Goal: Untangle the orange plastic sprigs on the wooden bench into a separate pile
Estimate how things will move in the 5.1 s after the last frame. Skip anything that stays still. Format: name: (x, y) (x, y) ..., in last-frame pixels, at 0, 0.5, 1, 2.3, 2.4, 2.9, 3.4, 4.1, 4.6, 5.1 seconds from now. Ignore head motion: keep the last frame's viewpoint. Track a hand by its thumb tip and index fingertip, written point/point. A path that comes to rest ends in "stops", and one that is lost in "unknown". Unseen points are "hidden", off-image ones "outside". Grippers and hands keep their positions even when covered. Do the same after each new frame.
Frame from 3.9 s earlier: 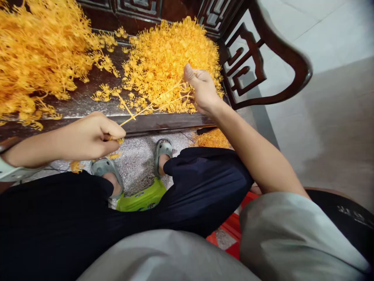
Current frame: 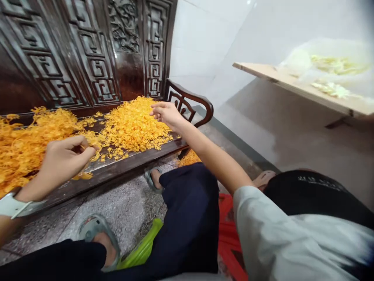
orange plastic sprig: (93, 150) (123, 141) (101, 133) (119, 160) (118, 157) (118, 162) (95, 166) (106, 149) (103, 154) (107, 155)
left hand: (94, 150)/(86, 157) (123, 131)/(109, 132) (97, 115)/(96, 115) (117, 135)/(115, 140) (114, 136)/(114, 139) (119, 153)/(120, 158) (104, 151)/(99, 156) (106, 126)/(105, 132) (96, 132)/(93, 139) (103, 132)/(100, 136)
right hand: (153, 110)/(152, 107) (135, 137)/(129, 130) (136, 116)/(139, 121) (115, 124)/(119, 130) (113, 127)/(116, 126) (116, 141)/(130, 143) (150, 114)/(158, 123) (118, 115)/(120, 129) (129, 120)/(137, 124) unknown

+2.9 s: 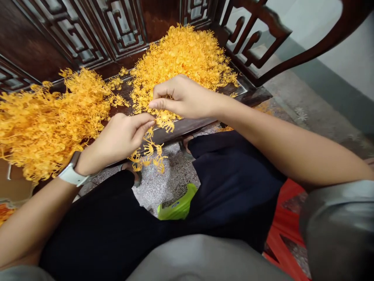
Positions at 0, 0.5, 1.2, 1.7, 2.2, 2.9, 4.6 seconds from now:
orange plastic sprig: (151, 140) (126, 144) (132, 123) (130, 129) (135, 130) (133, 118) (145, 125)
left hand: (151, 127)/(152, 133) (131, 124)/(127, 131) (125, 84)/(126, 95) (113, 96)/(113, 108) (123, 95)/(122, 102) (139, 85)/(131, 91) (149, 96)/(145, 107)
right hand: (144, 111)/(165, 112) (200, 46)/(210, 69) (140, 55)/(148, 88) (160, 68)/(175, 75) unknown

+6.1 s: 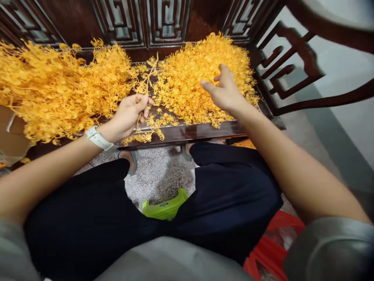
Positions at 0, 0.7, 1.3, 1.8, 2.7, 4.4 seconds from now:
orange plastic sprig: (147, 109) (177, 107) (168, 139) (165, 132) (181, 100) (170, 63)
left hand: (152, 95)/(151, 103) (184, 88)/(169, 105) (173, 127)/(159, 136) (178, 118)/(168, 113) (188, 103)/(182, 90) (178, 68)/(173, 68)
right hand: (198, 79)/(210, 68) (182, 54)/(192, 82) (267, 29)/(249, 69) (210, 69)/(208, 90) (187, 50)/(191, 63) (204, 50)/(195, 73)

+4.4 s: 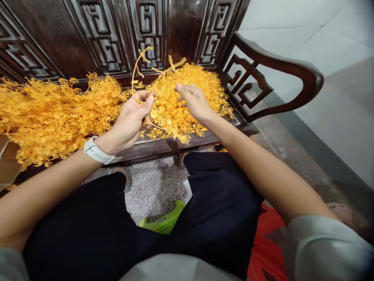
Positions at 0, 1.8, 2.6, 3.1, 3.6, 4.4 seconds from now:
orange plastic sprig: (150, 94) (142, 67) (163, 69) (157, 57) (145, 34) (134, 79)
left hand: (156, 97)/(153, 97) (151, 76)/(139, 75) (171, 81)/(162, 86) unknown
right hand: (175, 83)/(173, 96) (143, 89)/(155, 108) (171, 67)/(174, 88) (191, 85)/(193, 95) (160, 85)/(165, 104) unknown

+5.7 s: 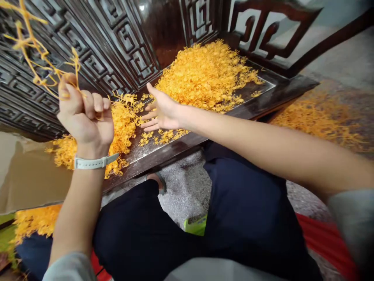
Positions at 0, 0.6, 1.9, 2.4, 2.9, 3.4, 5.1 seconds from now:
orange plastic sprig: (50, 66) (187, 160) (168, 160) (171, 155) (167, 191) (182, 174) (152, 145)
left hand: (65, 85)/(75, 84) (183, 163)/(190, 162) (158, 169)/(170, 167) (167, 164)/(174, 164) (158, 190)/(165, 190) (174, 179)/(182, 175) (151, 154)/(158, 150)
right hand: (142, 84)/(139, 109) (152, 78)/(155, 106) (141, 107)/(152, 119) (148, 95)/(160, 108) (209, 58)/(210, 82) (141, 86)/(154, 90) (146, 94)/(153, 111)

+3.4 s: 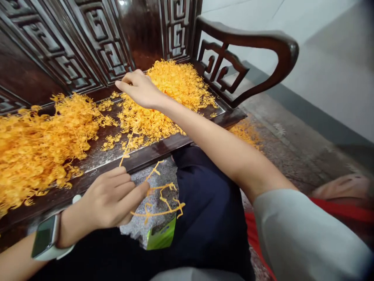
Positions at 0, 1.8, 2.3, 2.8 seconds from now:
orange plastic sprig: (149, 187) (118, 152) hidden hidden
left hand: (140, 193)/(149, 189) (115, 163)/(125, 158) (139, 147)/(136, 102) (170, 169)/(179, 164)
right hand: (111, 83)/(126, 91) (115, 94)/(123, 113) (168, 142)/(174, 150) (228, 160)/(222, 165)

